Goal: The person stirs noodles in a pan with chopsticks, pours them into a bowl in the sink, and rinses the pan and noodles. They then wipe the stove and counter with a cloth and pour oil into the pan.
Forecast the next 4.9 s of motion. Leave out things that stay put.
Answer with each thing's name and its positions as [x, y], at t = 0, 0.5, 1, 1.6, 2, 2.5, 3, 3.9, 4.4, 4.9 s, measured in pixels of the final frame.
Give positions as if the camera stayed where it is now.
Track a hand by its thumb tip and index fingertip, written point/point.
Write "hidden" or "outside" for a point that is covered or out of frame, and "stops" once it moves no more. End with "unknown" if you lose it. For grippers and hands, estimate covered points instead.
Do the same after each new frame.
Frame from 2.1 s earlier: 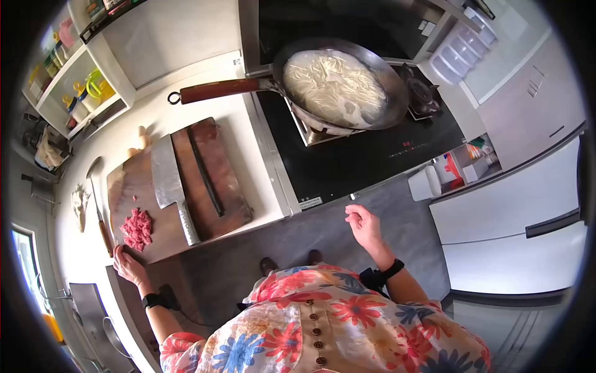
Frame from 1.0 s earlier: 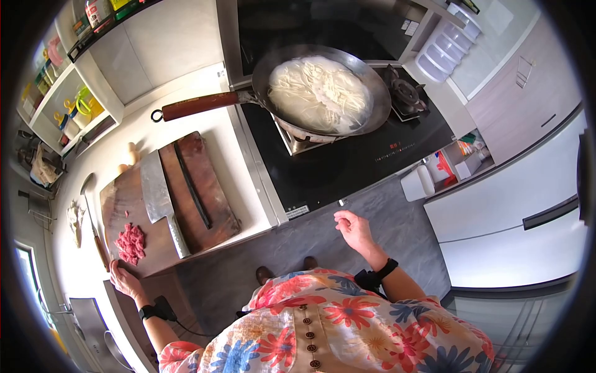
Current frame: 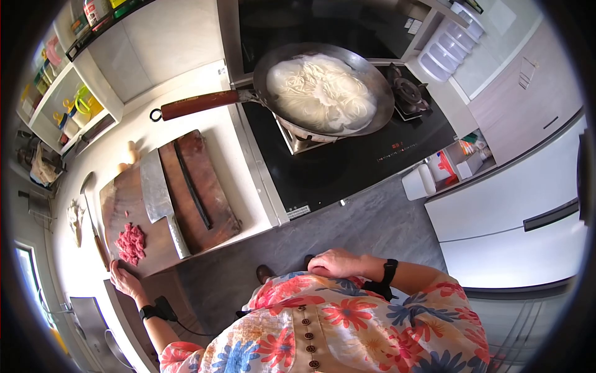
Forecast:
pair of black chopsticks: [192, 185] [192, 185] [192, 185] [192, 185] [192, 180] [193, 216] [245, 204] [395, 75] [378, 62] [359, 71]
left hand: [117, 268]/[115, 261] [118, 268]/[115, 261] [118, 268]/[115, 261] [119, 269]/[117, 262] [120, 268]/[117, 261] [168, 237]/[175, 231] [246, 202]/[260, 201] [304, 218]/[308, 213] [286, 228]/[290, 226] [288, 232]/[291, 230]
right hand: [314, 271]/[311, 269] [318, 271]/[319, 268] [325, 254]/[322, 251] [238, 221]/[245, 220] [203, 214]/[214, 208] [213, 242]/[223, 246] [279, 232]/[268, 200] [406, 70]/[403, 69] [400, 44]/[394, 50] [375, 54]/[370, 61]

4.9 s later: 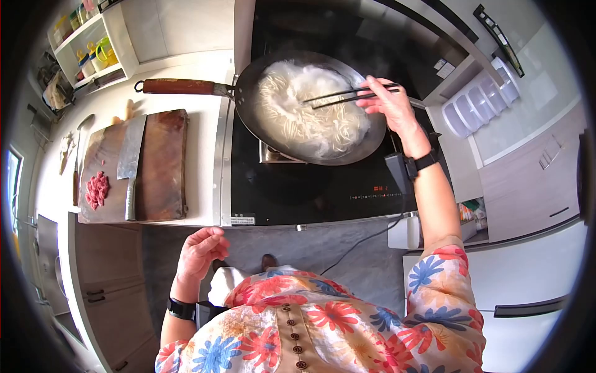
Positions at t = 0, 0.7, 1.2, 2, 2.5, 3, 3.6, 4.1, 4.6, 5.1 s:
pair of black chopsticks: [352, 95] [364, 117] [385, 117] [358, 109] [356, 102] [336, 95] [334, 95] [356, 101] [365, 105] [356, 109]
right hand: [370, 78]/[364, 85] [391, 102]/[380, 108] [400, 102]/[395, 106] [372, 94]/[366, 98] [371, 86]/[364, 94] [367, 82]/[358, 91] [346, 80]/[342, 83] [367, 88]/[362, 90] [381, 91]/[374, 96] [378, 94]/[371, 97]

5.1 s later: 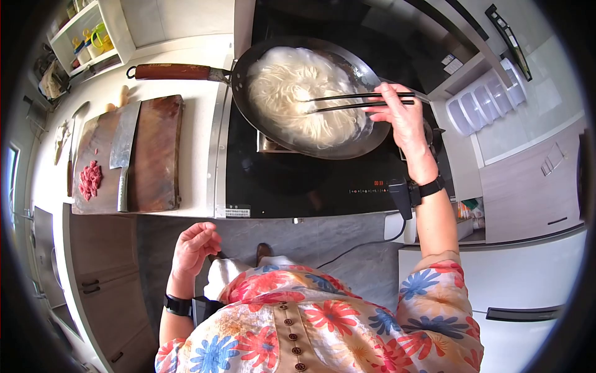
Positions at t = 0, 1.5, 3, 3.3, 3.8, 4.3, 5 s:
pair of black chopsticks: [361, 101] [342, 93] [145, 145] [144, 148] stops
left hand: [207, 230]/[212, 229] [189, 226]/[193, 226] [130, 232]/[134, 231] [145, 229]/[150, 228] [153, 223]/[157, 222] [148, 197]/[152, 193] [145, 87]/[149, 60]
right hand: [387, 86]/[379, 89] [359, 76]/[352, 82] [147, 175]/[144, 171] [154, 190]/[143, 182] [271, 245]/[270, 238] [296, 250]/[298, 246] [300, 246]/[306, 240]

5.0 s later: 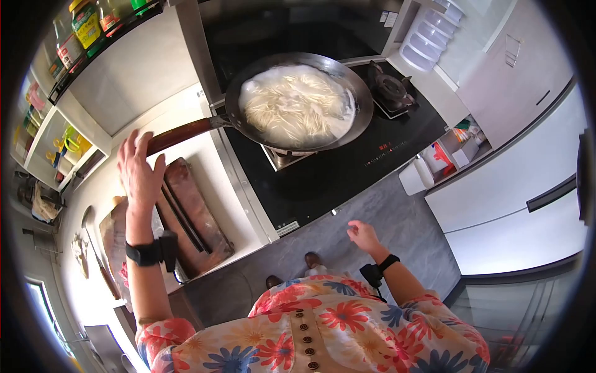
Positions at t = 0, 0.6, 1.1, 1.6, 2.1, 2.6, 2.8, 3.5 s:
left hand: [158, 160]/[150, 134] [201, 260]/[196, 250] [201, 263]/[197, 255] [201, 263]/[199, 255] stops
right hand: [347, 232]/[349, 225] [334, 218]/[341, 207] [331, 217]/[339, 210] stops

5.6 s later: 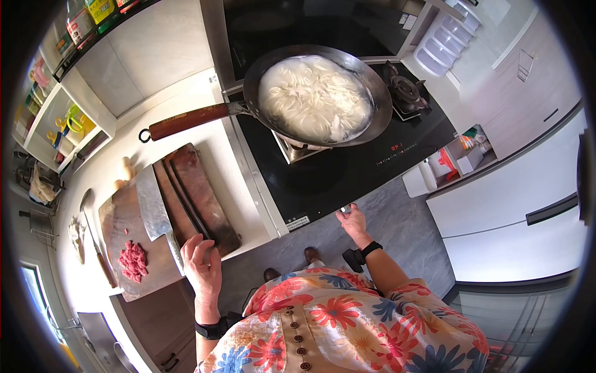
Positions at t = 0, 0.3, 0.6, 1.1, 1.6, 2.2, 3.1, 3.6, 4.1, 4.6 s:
right hand: [336, 213]/[347, 206] [336, 213]/[348, 206] [336, 213]/[347, 206] [336, 213]/[346, 207] [336, 212]/[346, 207] [336, 211]/[346, 208] [309, 217]/[302, 229] [203, 120]/[190, 127] [230, 152]/[230, 163] [289, 204]/[289, 218]

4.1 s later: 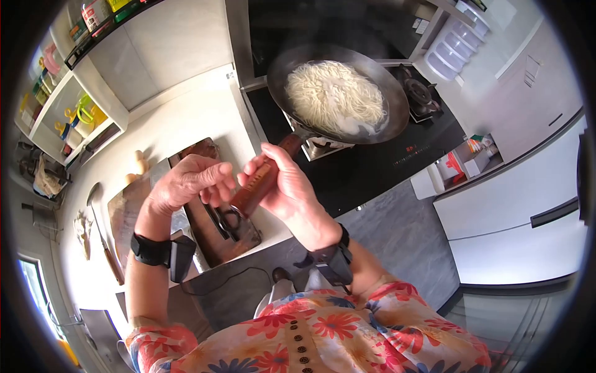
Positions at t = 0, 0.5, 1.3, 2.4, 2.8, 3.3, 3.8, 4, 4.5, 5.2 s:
dark wok with wooden handle: [337, 94] [338, 93] [342, 95] [130, 199] [91, 299] [98, 335] [101, 340] [100, 336] [97, 332] [91, 343]
white noodles: [335, 98] [343, 100] [358, 105] [114, 298] [96, 362] [102, 372] outside outside outside outside
left hand: [230, 165]/[232, 184] [328, 179]/[347, 195] [413, 198]/[411, 193] [247, 329]/[245, 325] [157, 370]/[157, 366] [126, 359]/[126, 354] [123, 364]/[122, 360] [123, 364]/[123, 360] [123, 365]/[120, 361] outside
right hand: [266, 144]/[265, 155] [327, 196]/[326, 211] [405, 216]/[411, 224] [258, 343]/[271, 343] outside outside/[141, 372] outside outside outside outside/[130, 372]

